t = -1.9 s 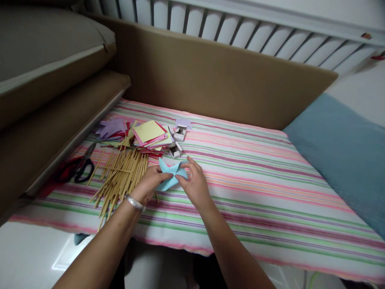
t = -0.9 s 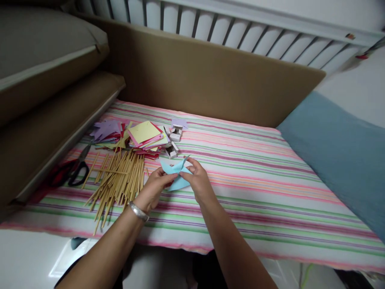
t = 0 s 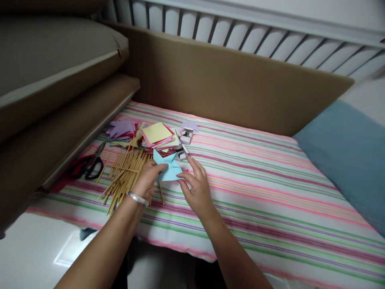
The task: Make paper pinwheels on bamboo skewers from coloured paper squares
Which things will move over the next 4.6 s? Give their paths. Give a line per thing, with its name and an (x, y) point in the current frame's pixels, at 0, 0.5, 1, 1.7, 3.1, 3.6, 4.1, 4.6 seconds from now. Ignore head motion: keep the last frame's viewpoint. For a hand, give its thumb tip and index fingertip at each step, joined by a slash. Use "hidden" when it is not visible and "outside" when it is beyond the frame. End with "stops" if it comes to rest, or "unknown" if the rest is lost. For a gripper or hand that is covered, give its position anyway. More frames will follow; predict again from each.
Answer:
light blue paper pinwheel: (168, 167) (176, 171) (178, 174) (180, 173) (165, 164) (168, 166) (176, 171) (177, 171)
small metal thumbtack: hidden hidden hidden hidden (180, 182) (185, 176) (186, 172) (187, 172)
left hand: (171, 165)/(169, 164) (180, 174)/(179, 170) (183, 176)/(182, 173) (185, 177)/(186, 173) (169, 164)/(166, 161) (171, 167)/(169, 165) (179, 171)/(177, 169) (182, 171)/(180, 169)
right hand: (182, 179)/(176, 176) (182, 177)/(180, 178) (185, 176)/(182, 177) (187, 174)/(194, 161) (180, 178)/(179, 178) (187, 175)/(189, 177) (187, 172)/(187, 174) (190, 174)/(185, 173)

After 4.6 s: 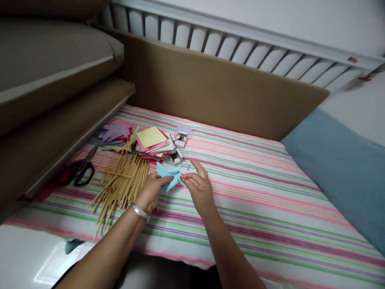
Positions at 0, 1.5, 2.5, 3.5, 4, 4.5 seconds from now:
light blue paper pinwheel: (171, 177) (174, 177) (176, 178) (176, 177) (181, 198) (202, 196)
bamboo skewer: (154, 202) (154, 202) (154, 202) (154, 202) (154, 202) (165, 204)
small metal thumbtack: (181, 177) (178, 179) (179, 179) (177, 177) (183, 200) hidden
left hand: (177, 176)/(174, 174) (179, 178)/(179, 173) (180, 178)/(180, 175) (179, 178)/(178, 175) (186, 200)/(182, 193) (153, 206)/(158, 203)
right hand: (184, 179)/(180, 179) (180, 179)/(177, 180) (180, 178)/(180, 179) (181, 179)/(190, 167) (186, 198)/(185, 192) (207, 200)/(204, 193)

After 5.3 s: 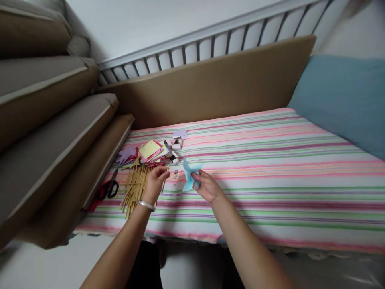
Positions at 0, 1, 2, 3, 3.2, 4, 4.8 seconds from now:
light blue paper pinwheel: (190, 175) (167, 175) (176, 171) (179, 170) (171, 173) stops
bamboo skewer: (165, 180) (165, 164) (162, 170) (166, 169) (167, 169) (168, 166) (168, 164)
left hand: (170, 171)/(169, 170) (167, 166)/(167, 166) (157, 163)/(153, 160) (165, 164)/(169, 173) (167, 165)/(170, 174) (169, 167)/(172, 166) (169, 167)/(171, 165)
right hand: (193, 175)/(192, 171) (170, 172)/(164, 170) (175, 169)/(176, 168) (177, 169)/(179, 167) (170, 174)/(170, 172) (173, 169)/(169, 168) (172, 170)/(169, 169)

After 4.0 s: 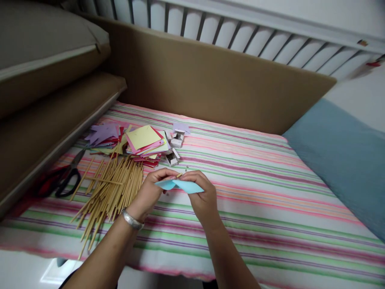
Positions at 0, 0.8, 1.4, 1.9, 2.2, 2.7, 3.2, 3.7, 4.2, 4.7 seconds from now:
light blue paper pinwheel: (178, 185) (180, 186) (180, 186) (178, 187) (178, 187) (178, 188) (179, 188) (180, 182) (180, 181) (179, 177)
bamboo skewer: (178, 176) (178, 173) (179, 175) (180, 176) (180, 176) (179, 177) (180, 177) (183, 175) (190, 173) (185, 180)
left hand: (177, 176)/(180, 176) (177, 177)/(178, 173) (179, 180)/(179, 177) (179, 182)/(181, 178) (179, 181)/(181, 178) (179, 182)/(181, 179) (179, 181)/(181, 179) (179, 180)/(180, 181) (179, 180)/(177, 184) (180, 178)/(179, 175)
right hand: (183, 182)/(180, 181) (183, 184)/(181, 183) (183, 182)/(182, 183) (184, 183)/(182, 183) (185, 184)/(182, 183) (185, 184)/(182, 184) (184, 184)/(183, 184) (182, 181)/(186, 179) (183, 179)/(186, 176) (183, 176)/(184, 170)

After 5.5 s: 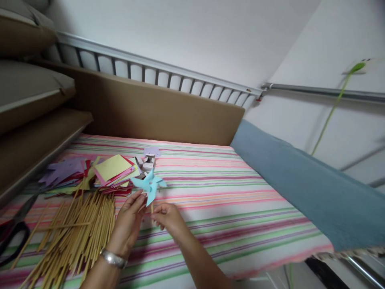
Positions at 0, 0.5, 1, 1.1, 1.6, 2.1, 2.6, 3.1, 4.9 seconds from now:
light blue paper pinwheel: (149, 185) (189, 159) stops
bamboo skewer: (152, 209) (191, 171) stops
yellow paper square: (113, 168) (113, 168) (113, 168) (113, 168) (113, 168) (111, 169) (116, 160) (137, 189) (151, 196)
left hand: (145, 196)/(143, 191) (147, 197)/(144, 193) (146, 196)/(145, 194) (141, 195)/(141, 194) (80, 192)/(77, 189) (68, 194)/(67, 192) (87, 188)/(94, 185) (133, 191)/(133, 190) (123, 185)/(121, 184)
right hand: (151, 214)/(154, 215) (192, 171)/(195, 169) (193, 170)/(194, 176) (193, 169)/(193, 172) (115, 176)/(111, 172) (113, 177)/(110, 175) (119, 161)/(116, 161) (147, 205)/(140, 200) (158, 194)/(156, 194)

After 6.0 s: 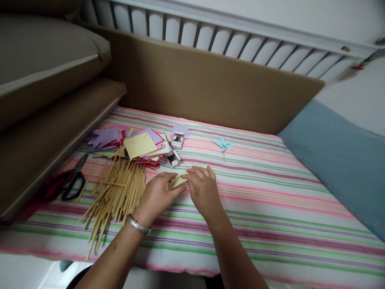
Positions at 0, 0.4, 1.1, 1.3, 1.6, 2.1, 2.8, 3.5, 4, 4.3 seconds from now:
yellow paper square: (179, 179) (175, 170) (166, 174) (163, 171) (166, 170) (176, 175) (178, 185) (162, 171) (168, 174) (174, 177)
left hand: (182, 185)/(181, 176) (173, 173)/(175, 172) (169, 172)/(167, 168) (166, 170)/(165, 168) (168, 172)/(168, 167) (177, 175)/(177, 172) (180, 183)/(179, 177) (164, 171)/(161, 170) (170, 177)/(170, 174) (176, 182)/(176, 178)
right hand: (188, 179)/(179, 177) (195, 169)/(200, 159) (182, 179)/(178, 170) (176, 186)/(165, 183) (172, 185)/(169, 185) (179, 178)/(180, 180) (180, 182)/(183, 167) (183, 184)/(175, 174) (177, 184)/(174, 183) (176, 183)/(176, 184)

